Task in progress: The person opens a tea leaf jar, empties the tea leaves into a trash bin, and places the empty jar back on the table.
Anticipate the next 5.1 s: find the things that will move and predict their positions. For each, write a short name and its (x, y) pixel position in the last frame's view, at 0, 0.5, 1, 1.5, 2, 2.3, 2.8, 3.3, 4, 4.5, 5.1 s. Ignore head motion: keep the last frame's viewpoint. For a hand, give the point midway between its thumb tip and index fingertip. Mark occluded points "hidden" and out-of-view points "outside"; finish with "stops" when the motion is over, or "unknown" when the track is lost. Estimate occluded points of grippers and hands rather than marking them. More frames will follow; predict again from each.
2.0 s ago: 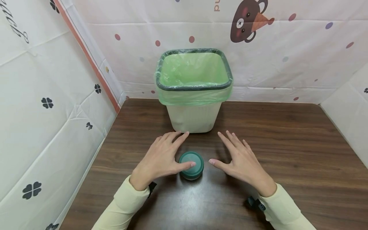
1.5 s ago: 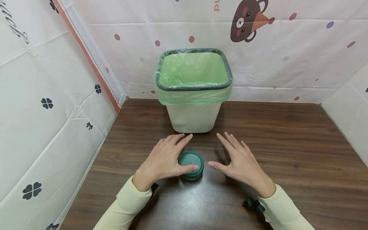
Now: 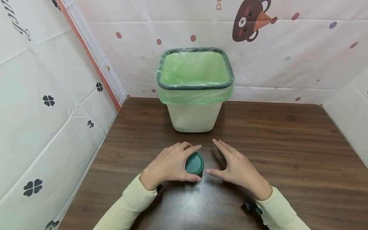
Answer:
green jar lid: (194, 163) (195, 164) (194, 163) (194, 161) (194, 160) (196, 159) (197, 159) (198, 160) (200, 160) (201, 160) (203, 166)
clear tea leaf jar: hidden hidden hidden (202, 168) (204, 167) (207, 167) (211, 166) (211, 167) (213, 168) (214, 167) (216, 169)
left hand: (202, 164) (201, 168) (199, 167) (199, 164) (201, 161) (203, 161) (205, 161) (206, 162) (209, 161) (212, 159) (217, 167)
right hand: (212, 156) (209, 158) (207, 160) (205, 161) (204, 163) (204, 163) (202, 162) (200, 164) (202, 165) (203, 165) (205, 172)

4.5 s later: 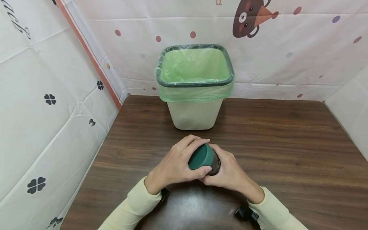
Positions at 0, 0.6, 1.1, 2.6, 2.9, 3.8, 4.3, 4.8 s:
green jar lid: (201, 157) (202, 163) (203, 164) (203, 157) (204, 157) (204, 161) (204, 164) (204, 166)
left hand: (212, 156) (217, 164) (217, 165) (215, 155) (215, 155) (216, 159) (217, 164) (218, 167)
right hand: (203, 162) (205, 169) (204, 173) (205, 165) (206, 164) (207, 166) (205, 169) (206, 175)

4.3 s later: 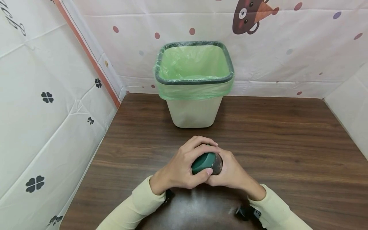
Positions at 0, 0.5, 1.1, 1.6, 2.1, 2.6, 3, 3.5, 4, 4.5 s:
green jar lid: (204, 162) (204, 164) (204, 163) (205, 160) (205, 160) (205, 160) (205, 161) (204, 167) (206, 173) (206, 169)
clear tea leaf jar: (217, 164) (219, 166) (218, 166) (219, 165) (219, 164) (219, 164) (219, 165) (220, 168) (223, 174) (222, 171)
left hand: (217, 162) (217, 165) (216, 163) (217, 159) (217, 158) (218, 159) (218, 160) (219, 167) (222, 175) (220, 169)
right hand: (204, 167) (206, 173) (206, 170) (206, 167) (207, 166) (206, 167) (206, 168) (205, 173) (211, 173) (209, 179)

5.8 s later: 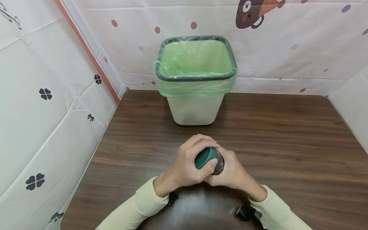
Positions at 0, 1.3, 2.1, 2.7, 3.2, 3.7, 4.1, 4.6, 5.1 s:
green jar lid: (205, 157) (210, 178) (209, 172) (210, 160) (209, 161) (210, 161) (210, 162) (210, 168) (210, 173)
clear tea leaf jar: (219, 162) (227, 177) (224, 173) (221, 165) (221, 164) (222, 164) (221, 165) (224, 169) (227, 173)
left hand: (219, 155) (226, 179) (224, 171) (220, 158) (221, 158) (223, 158) (224, 161) (227, 168) (227, 174)
right hand: (207, 167) (215, 177) (211, 179) (209, 170) (209, 170) (209, 168) (207, 166) (209, 172) (213, 176)

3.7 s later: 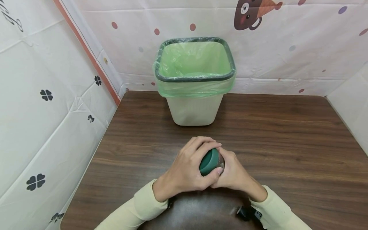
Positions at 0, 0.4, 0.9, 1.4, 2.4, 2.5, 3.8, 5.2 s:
green jar lid: (209, 161) (209, 162) (209, 167) (209, 172) (203, 160) (202, 160) (197, 156) (194, 156)
clear tea leaf jar: (221, 164) (220, 165) (223, 168) (225, 172) (218, 166) (218, 165) (219, 158) (224, 146)
left hand: (222, 158) (223, 160) (225, 167) (225, 173) (217, 159) (216, 158) (210, 155) (204, 157)
right hand: (208, 167) (207, 166) (209, 172) (212, 176) (205, 169) (205, 169) (211, 161) (220, 148)

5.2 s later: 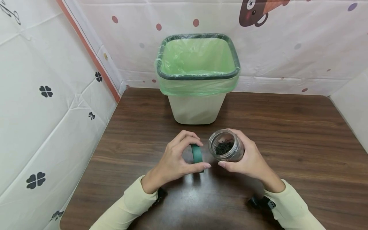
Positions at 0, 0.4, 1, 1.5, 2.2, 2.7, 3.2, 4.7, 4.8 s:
green jar lid: (197, 157) (196, 157) (196, 159) (197, 161) (196, 166) (195, 169) (195, 169) (192, 171) (192, 171)
clear tea leaf jar: (227, 146) (228, 146) (230, 144) (231, 142) (231, 142) (231, 142) (233, 140) (239, 127) (240, 126)
left hand: (207, 157) (206, 160) (203, 162) (201, 164) (199, 169) (201, 170) (201, 168) (189, 131) (188, 130)
right hand: (223, 148) (224, 148) (226, 147) (227, 144) (227, 144) (227, 144) (229, 142) (237, 130) (237, 128)

